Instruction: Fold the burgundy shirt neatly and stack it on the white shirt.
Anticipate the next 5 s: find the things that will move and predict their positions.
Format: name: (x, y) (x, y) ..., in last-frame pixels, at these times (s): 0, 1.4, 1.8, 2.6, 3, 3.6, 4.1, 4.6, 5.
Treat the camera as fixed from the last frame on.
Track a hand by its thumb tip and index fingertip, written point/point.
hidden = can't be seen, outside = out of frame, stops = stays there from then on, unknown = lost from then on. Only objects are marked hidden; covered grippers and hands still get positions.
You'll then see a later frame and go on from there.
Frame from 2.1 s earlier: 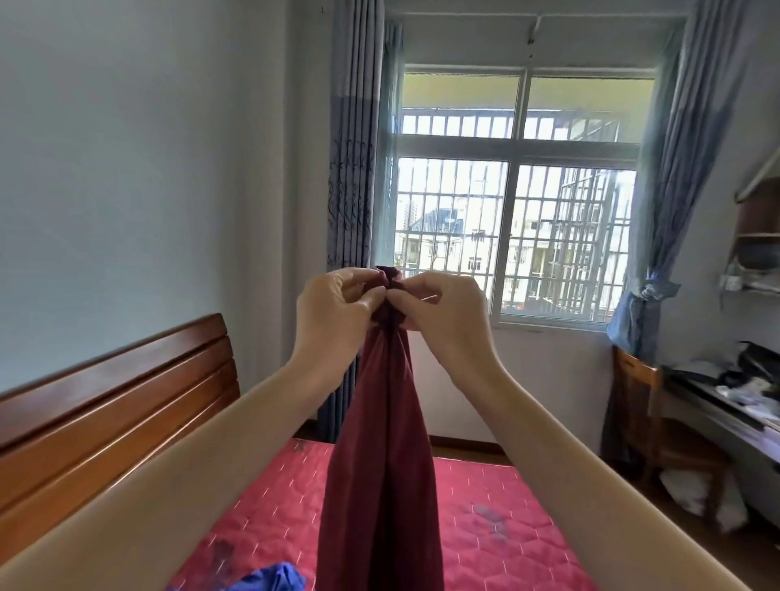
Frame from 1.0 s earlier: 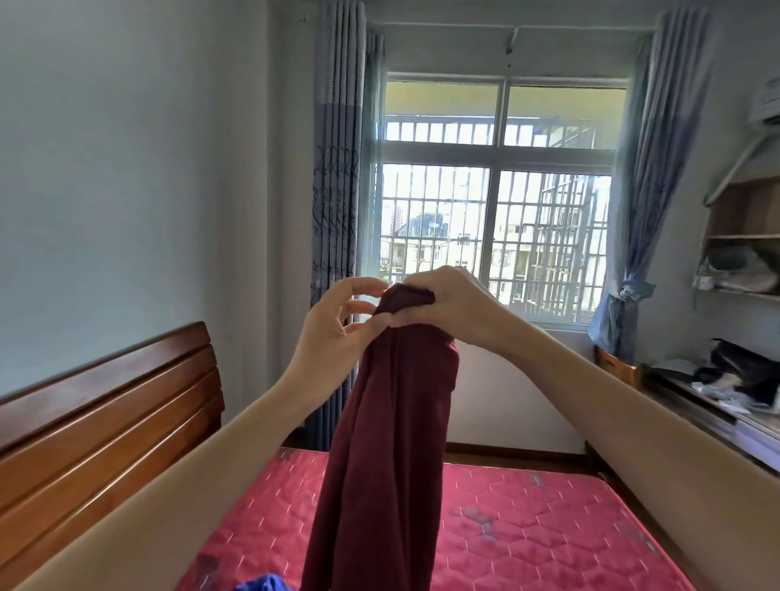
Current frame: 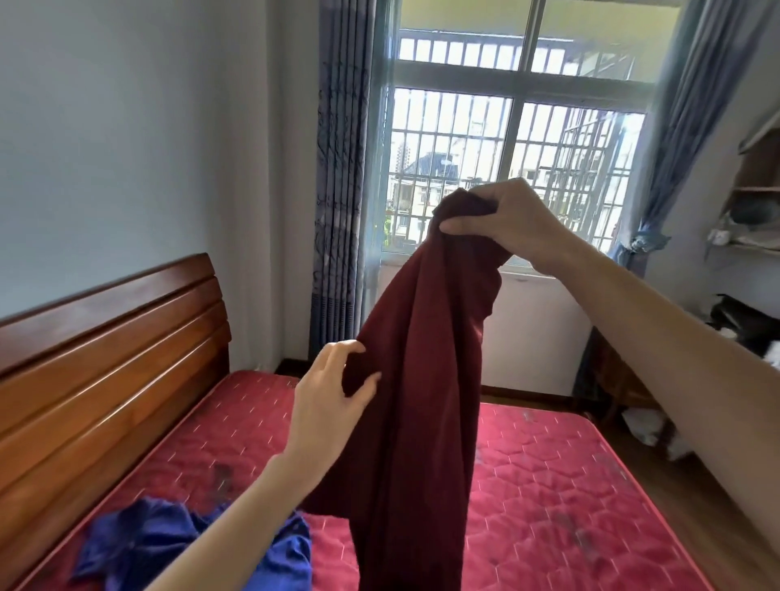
burgundy shirt: (414, 408) (475, 414) (459, 424) (439, 473) (470, 563) outside outside outside outside
left hand: (377, 376)/(365, 352) (493, 421)/(418, 375) (404, 412)/(386, 371) (351, 454)/(358, 447) (357, 526)/(360, 513) outside outside (375, 590)/(378, 582) (408, 567)/(403, 545)
right hand: (440, 226)/(448, 219) (460, 243)/(487, 238) (486, 253)/(515, 252) (488, 297)/(489, 289) (574, 365)/(574, 359) outside outside (453, 503)/(455, 499) (430, 527)/(433, 511)

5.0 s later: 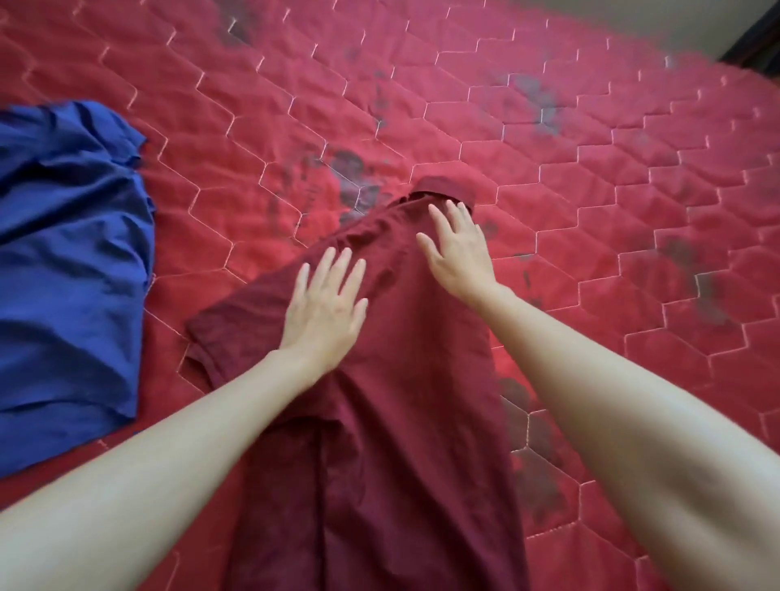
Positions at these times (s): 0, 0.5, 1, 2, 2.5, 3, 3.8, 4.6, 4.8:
burgundy shirt: (396, 433) (386, 411) (384, 445) (378, 572) (386, 518) (388, 537) outside outside outside
left hand: (361, 300)/(356, 261) (309, 281)/(291, 248) (296, 525)/(285, 476) outside outside outside outside outside outside
right hand: (423, 235)/(436, 207) (415, 233)/(424, 205) (372, 574)/(387, 513) outside outside outside outside outside outside

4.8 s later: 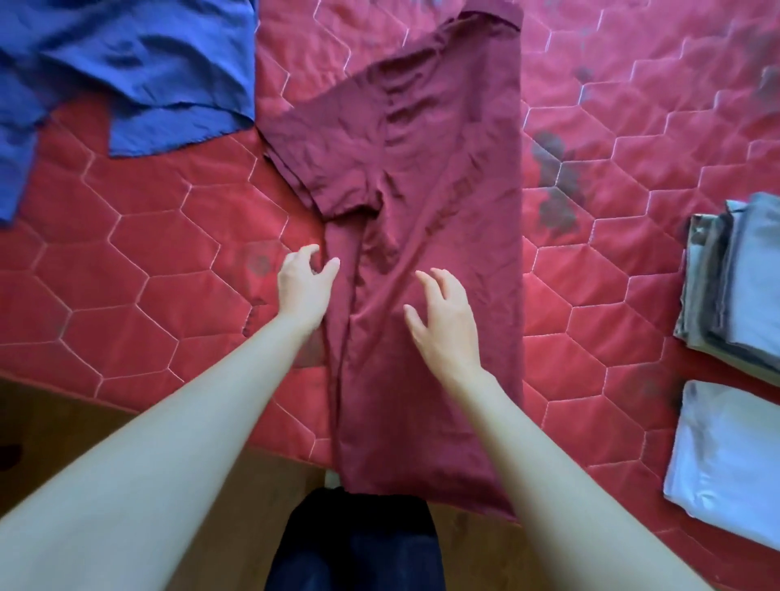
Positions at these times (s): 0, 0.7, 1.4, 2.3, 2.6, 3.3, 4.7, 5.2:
burgundy shirt: (427, 250) (423, 203) (403, 184) (423, 196) (419, 194) (384, 182) (378, 180) (371, 175)
left hand: (334, 259)/(317, 248) (286, 145)/(286, 152) (271, 139)/(281, 131) (290, 197)/(299, 165) (302, 141)/(290, 129) (313, 165)/(321, 126) (258, 151)/(260, 129) (232, 100)/(241, 100)
right hand: (410, 306)/(422, 273) (339, 153)/(344, 157) (326, 116)/(324, 122) (324, 217)/(339, 190) (337, 176)/(337, 172) (359, 153)/(370, 133) (311, 171)/(311, 153) (280, 147)/(299, 112)

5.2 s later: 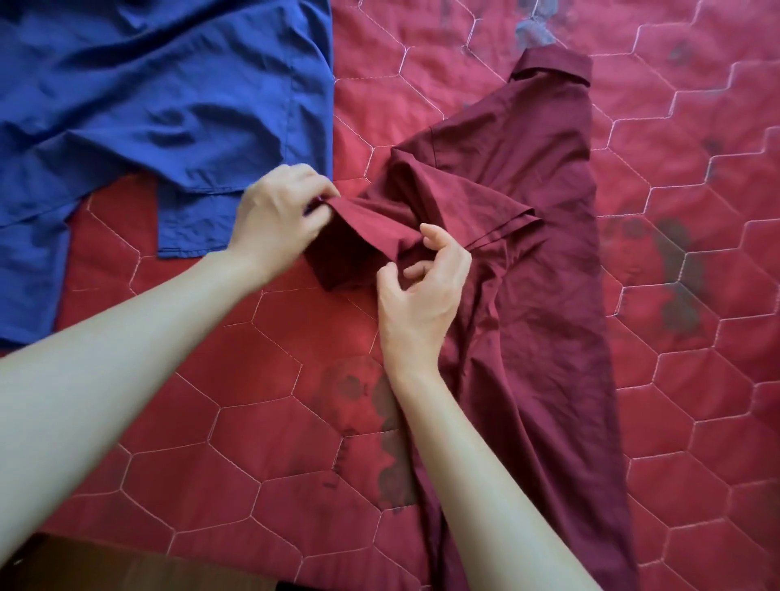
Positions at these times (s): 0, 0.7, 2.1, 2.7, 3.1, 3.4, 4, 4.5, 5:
burgundy shirt: (509, 311) (497, 305) (488, 304) (519, 314) (487, 321) (480, 321) (494, 316) (509, 335) (511, 364)
left hand: (325, 203)/(332, 198) (258, 172)/(272, 169) (418, 246)/(452, 217) (322, 173)/(340, 152) (310, 227)/(304, 206) (279, 205)/(283, 190) (341, 274)/(359, 237) (418, 340)/(415, 354) (399, 339)/(388, 340)
right hand: (394, 271)/(420, 230) (356, 272)/(363, 271) (502, 249)/(528, 205) (430, 256)/(434, 240) (360, 325)/(354, 311) (332, 307)/(330, 295) (417, 358)/(440, 327) (453, 448)/(476, 450) (459, 484)/(457, 489)

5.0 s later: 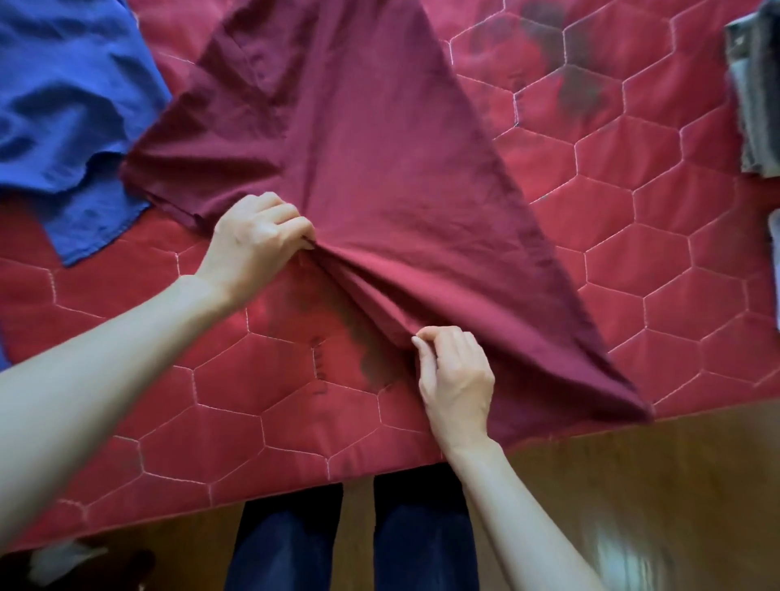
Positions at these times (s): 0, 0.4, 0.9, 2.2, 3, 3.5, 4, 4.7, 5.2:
burgundy shirt: (420, 207) (409, 208) (409, 209) (437, 250) (437, 249) (416, 223) (422, 224) (392, 202) (387, 181)
left hand: (310, 234)/(302, 240) (338, 281)/(347, 287) (421, 344)/(419, 328) (460, 441)/(457, 458) (475, 422)/(446, 392) (416, 287)/(386, 259) (386, 221)/(359, 184) (304, 114)/(281, 75) (239, 123)/(203, 89)
right hand: (422, 335)/(424, 342) (397, 364)/(406, 363) (469, 293)/(473, 262) (586, 347)/(597, 303) (584, 373)/(580, 333) (454, 254)/(440, 218) (410, 211)/(387, 179) (318, 116)/(302, 70) (338, 55)/(329, 6)

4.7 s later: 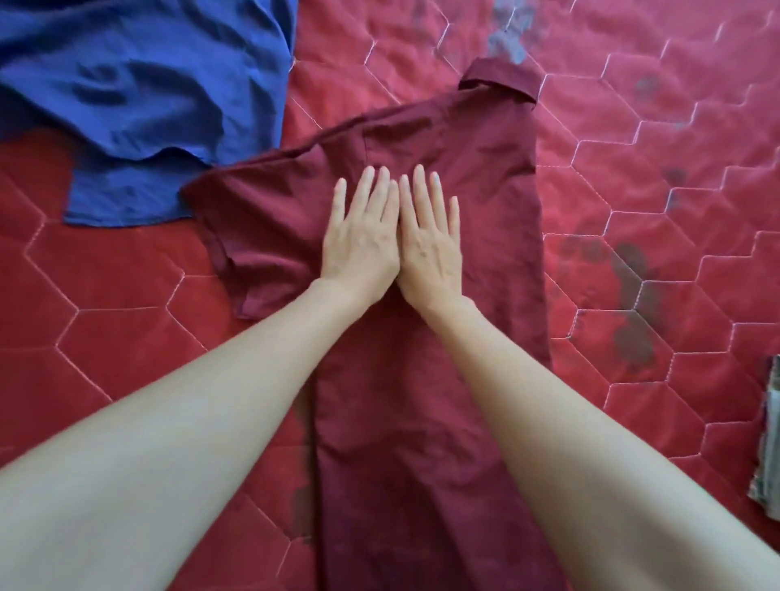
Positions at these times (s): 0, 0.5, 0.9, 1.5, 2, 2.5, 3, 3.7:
burgundy shirt: (420, 341) (427, 320) (427, 319) (422, 305) (427, 307) (439, 310) (446, 308) (434, 308)
left hand: (388, 224)/(388, 180) (325, 194)/(312, 148) (312, 173)/(295, 128) (224, 219)/(209, 185) (238, 185)/(222, 178) (372, 88)/(372, 92) (375, 212)/(378, 169) (360, 299)/(361, 257)
right hand: (398, 228)/(408, 185) (446, 191)/(460, 150) (397, 120)/(402, 81) (232, 310)/(266, 259) (242, 279)/(236, 254) (400, 264)/(412, 248) (369, 279)/(391, 244) (383, 218)/(388, 177)

